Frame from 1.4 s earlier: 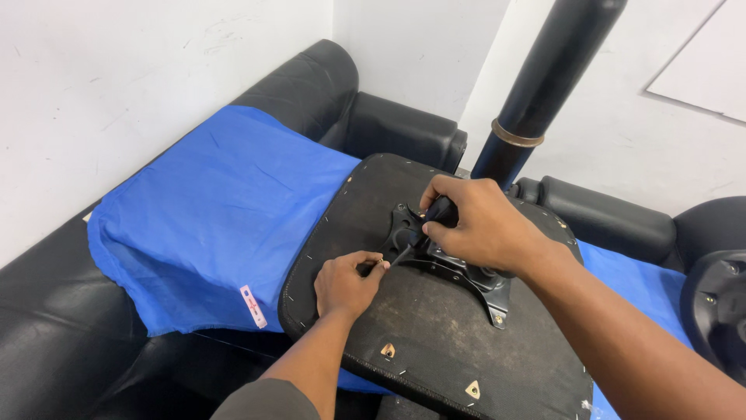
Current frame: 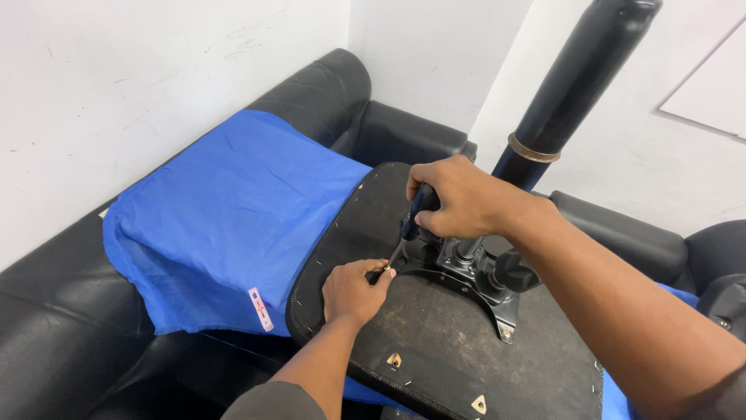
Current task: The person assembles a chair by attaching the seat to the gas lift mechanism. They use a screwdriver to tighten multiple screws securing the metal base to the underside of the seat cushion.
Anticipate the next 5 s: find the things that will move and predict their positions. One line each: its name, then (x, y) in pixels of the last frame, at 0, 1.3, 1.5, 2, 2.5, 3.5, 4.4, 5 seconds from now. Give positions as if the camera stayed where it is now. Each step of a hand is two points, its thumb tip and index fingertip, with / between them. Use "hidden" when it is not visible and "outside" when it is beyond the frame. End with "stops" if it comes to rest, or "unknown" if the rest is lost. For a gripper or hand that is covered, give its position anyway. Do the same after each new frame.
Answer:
right hand: (419, 218)/(420, 202) (403, 209)/(425, 204) (394, 211)/(411, 196) (398, 204)/(420, 190) (397, 203)/(421, 198) (396, 213)/(414, 197) (396, 214)/(404, 187) (393, 211)/(408, 189)

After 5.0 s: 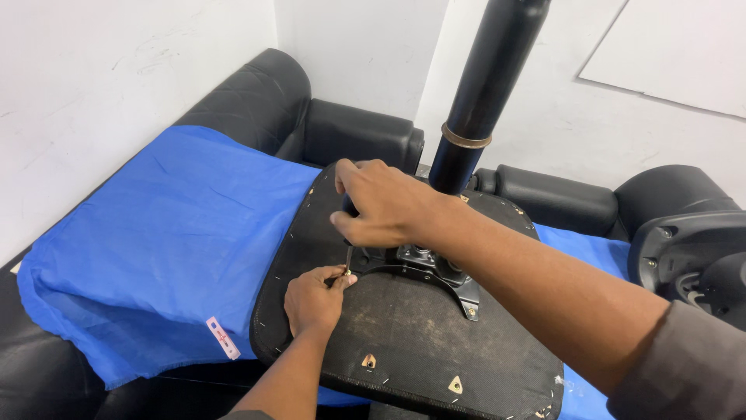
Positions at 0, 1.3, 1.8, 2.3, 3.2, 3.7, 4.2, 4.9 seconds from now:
right hand: (339, 217)/(352, 191) (341, 214)/(356, 193) (348, 217)/(354, 195) (339, 210)/(361, 193) (345, 213)/(371, 210) (346, 207)/(383, 216) (358, 226)/(344, 206) (345, 226)/(342, 203)

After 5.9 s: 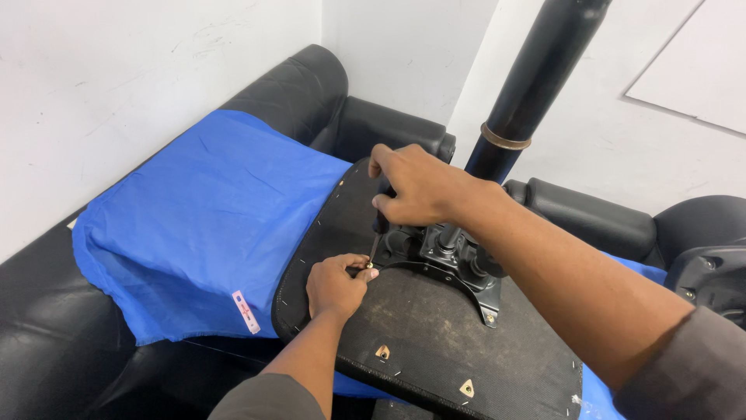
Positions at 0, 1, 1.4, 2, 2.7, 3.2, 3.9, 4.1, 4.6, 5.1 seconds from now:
right hand: (376, 200)/(387, 174) (370, 204)/(395, 195) (381, 214)/(381, 190) (369, 209)/(398, 203) (378, 212)/(384, 194) (372, 206)/(395, 201) (388, 218)/(391, 201) (377, 211)/(393, 200) (374, 212)/(385, 194) (375, 214)/(380, 195)

